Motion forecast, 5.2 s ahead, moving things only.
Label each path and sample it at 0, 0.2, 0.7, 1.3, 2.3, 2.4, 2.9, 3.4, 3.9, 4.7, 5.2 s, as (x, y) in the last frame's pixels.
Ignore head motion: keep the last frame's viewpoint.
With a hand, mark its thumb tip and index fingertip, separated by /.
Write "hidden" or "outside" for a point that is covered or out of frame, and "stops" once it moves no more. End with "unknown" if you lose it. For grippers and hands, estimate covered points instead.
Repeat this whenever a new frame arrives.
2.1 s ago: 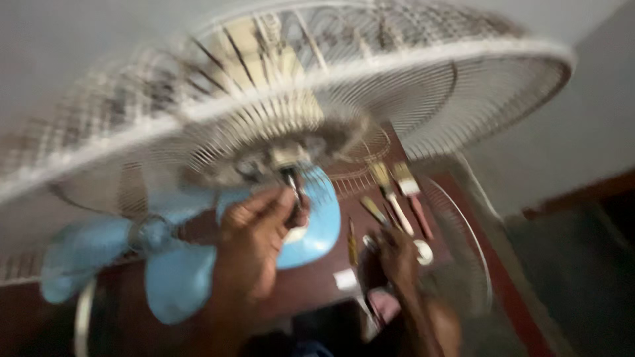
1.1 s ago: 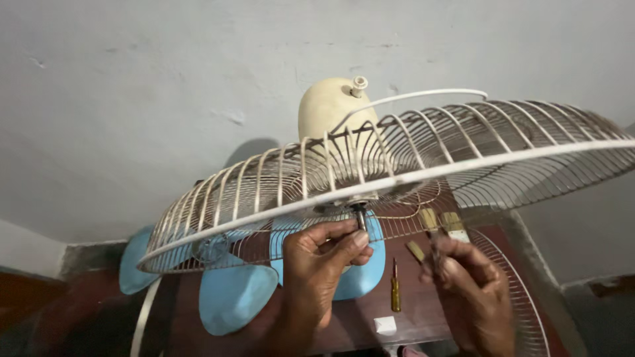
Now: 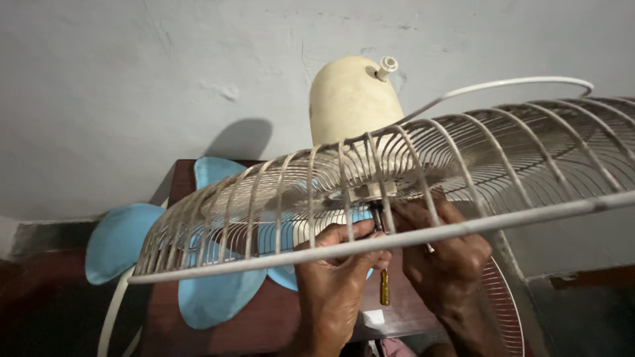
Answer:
left hand: (379, 246)/(372, 228) (381, 249)/(371, 228) (384, 245)/(380, 238) (382, 251)/(377, 240) (383, 246)/(376, 236) (376, 244)/(368, 234) (385, 249)/(380, 243) (378, 255)/(376, 242) (388, 249)/(381, 244) (386, 253)/(378, 246) (379, 249)/(370, 240)
right hand: (402, 217)/(405, 203) (396, 220)/(402, 207) (395, 224)/(403, 209) (395, 227)/(403, 206) (402, 229)/(407, 210) (395, 228)/(408, 206) (398, 220)/(404, 210) (393, 219)/(393, 212) (401, 234)/(403, 224) (401, 235)/(406, 219) (395, 240)/(419, 223)

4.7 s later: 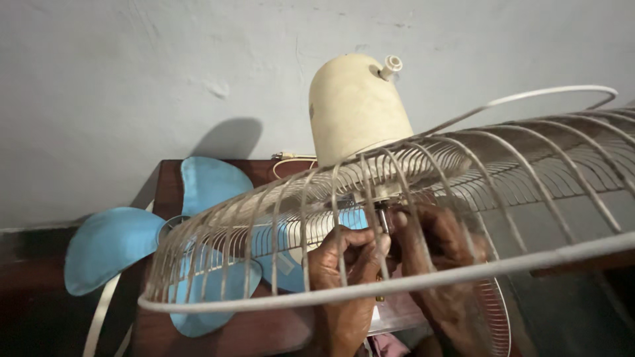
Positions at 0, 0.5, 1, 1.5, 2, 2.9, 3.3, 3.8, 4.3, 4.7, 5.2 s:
left hand: (385, 244)/(377, 238) (377, 240)/(368, 232) (385, 243)/(385, 237) (386, 237)/(381, 230) (386, 238)/(385, 238) (371, 220)/(376, 224) (373, 225)/(371, 214) (376, 220)/(371, 205) (370, 212)/(373, 205) (376, 219)/(376, 204) (373, 218)/(368, 217)
right hand: (400, 225)/(405, 209) (393, 231)/(418, 212) (400, 221)/(407, 206) (399, 213)/(396, 213) (406, 222)/(398, 226) (395, 211)/(383, 213) (395, 211)/(385, 212) (365, 216)/(359, 216) (411, 212)/(404, 202) (396, 199)/(392, 208) (417, 223)/(409, 221)

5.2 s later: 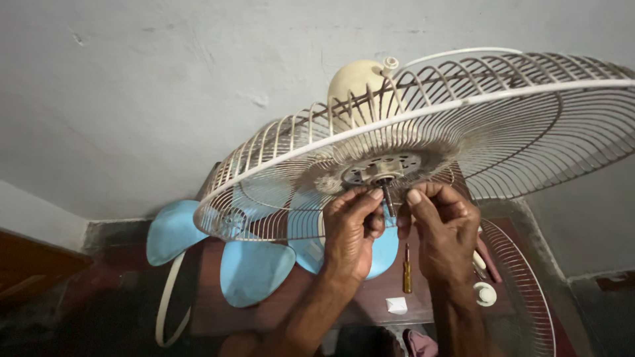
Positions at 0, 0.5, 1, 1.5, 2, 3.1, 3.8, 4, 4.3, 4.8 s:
left hand: (379, 194)/(377, 194) (371, 190)/(378, 187) (381, 198)/(382, 190) (377, 188)/(378, 184) (372, 193)/(379, 198) (393, 204)/(390, 201) (384, 203)/(392, 207) stops
right hand: (413, 195)/(408, 194) (391, 184)/(391, 177) (394, 190)/(392, 186) (401, 187)/(398, 178) (404, 188)/(397, 194) (402, 187)/(408, 186) (398, 190)/(401, 178) (397, 196)/(392, 191) (398, 186)/(392, 190) (402, 188)/(406, 199)

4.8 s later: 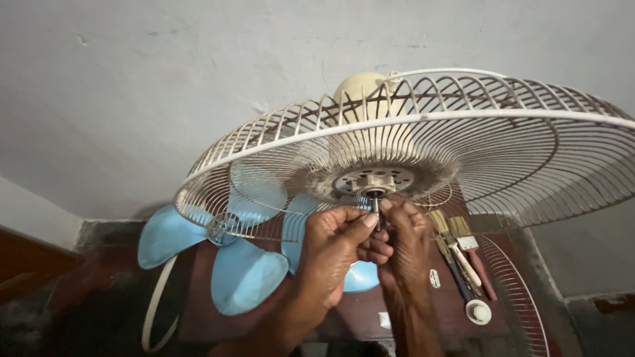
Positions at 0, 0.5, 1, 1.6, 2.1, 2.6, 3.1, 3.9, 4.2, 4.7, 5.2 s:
small razor blade: (435, 279) (435, 279) (435, 279) (435, 279) (435, 279) (435, 279) (435, 279) hidden hidden (417, 274) (418, 271)
dark clump of tangled hair: hidden hidden hidden (366, 234) (361, 264) hidden hidden hidden hidden hidden hidden
left hand: (372, 214)/(378, 222) (371, 215)/(378, 226) (351, 223)/(353, 222) (358, 227)/(359, 222) (338, 252)/(351, 249) (367, 286)/(374, 263) (370, 314)/(366, 288) (354, 279)/(352, 261) (357, 226)/(363, 224) (369, 221)/(377, 222) (373, 220)/(378, 215)
right hand: (389, 202)/(391, 213) (380, 215)/(388, 199) (372, 212)/(375, 210) (370, 236)/(370, 229) (372, 265)/(363, 255) (389, 289)/(390, 276) (440, 295)/(433, 287) (425, 273)/(436, 270) (422, 267)/(425, 264) (432, 269)/(432, 264) (440, 267)/(442, 260)

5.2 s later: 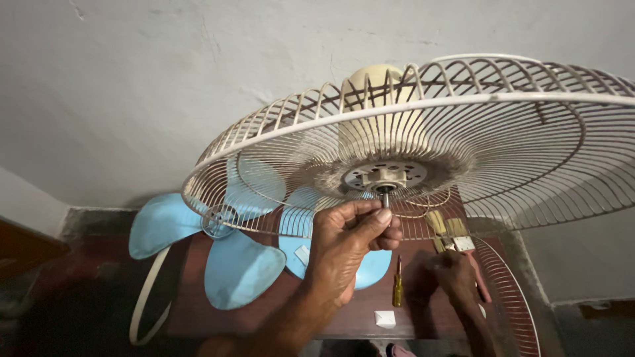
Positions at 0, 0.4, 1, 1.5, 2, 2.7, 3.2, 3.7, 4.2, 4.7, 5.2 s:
small razor blade: (426, 267) (454, 252) (399, 195) hidden hidden hidden hidden hidden hidden hidden hidden
right hand: (436, 266)/(438, 259) (470, 246)/(473, 235) (410, 208)/(417, 194) (402, 194)/(406, 190) (393, 192)/(406, 181) (394, 198)/(399, 193) (398, 197)/(403, 195) stops

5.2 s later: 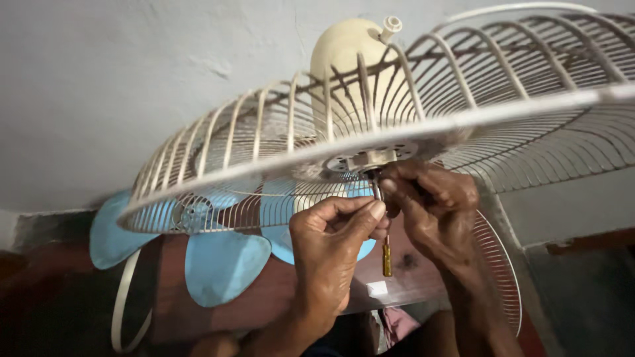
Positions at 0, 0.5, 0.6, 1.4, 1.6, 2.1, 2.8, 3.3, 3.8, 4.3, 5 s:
left hand: (377, 207)/(377, 201) (374, 207)/(373, 203) (374, 207)/(375, 205) (373, 203)/(370, 199) (371, 200)/(366, 197) (371, 199)/(375, 189) (371, 194)/(369, 189) (370, 192)/(371, 190) (370, 195)/(376, 194) (363, 189)/(368, 187) (353, 184)/(352, 192)
right hand: (390, 177)/(389, 171) (392, 174)/(390, 173) (392, 172)/(388, 167) (388, 164)/(380, 159) (386, 166)/(380, 166) (454, 204)/(472, 185) (429, 249)/(434, 247) (435, 221)/(438, 214) (390, 194)/(393, 183) (379, 208)/(389, 197) (376, 204)/(375, 200)

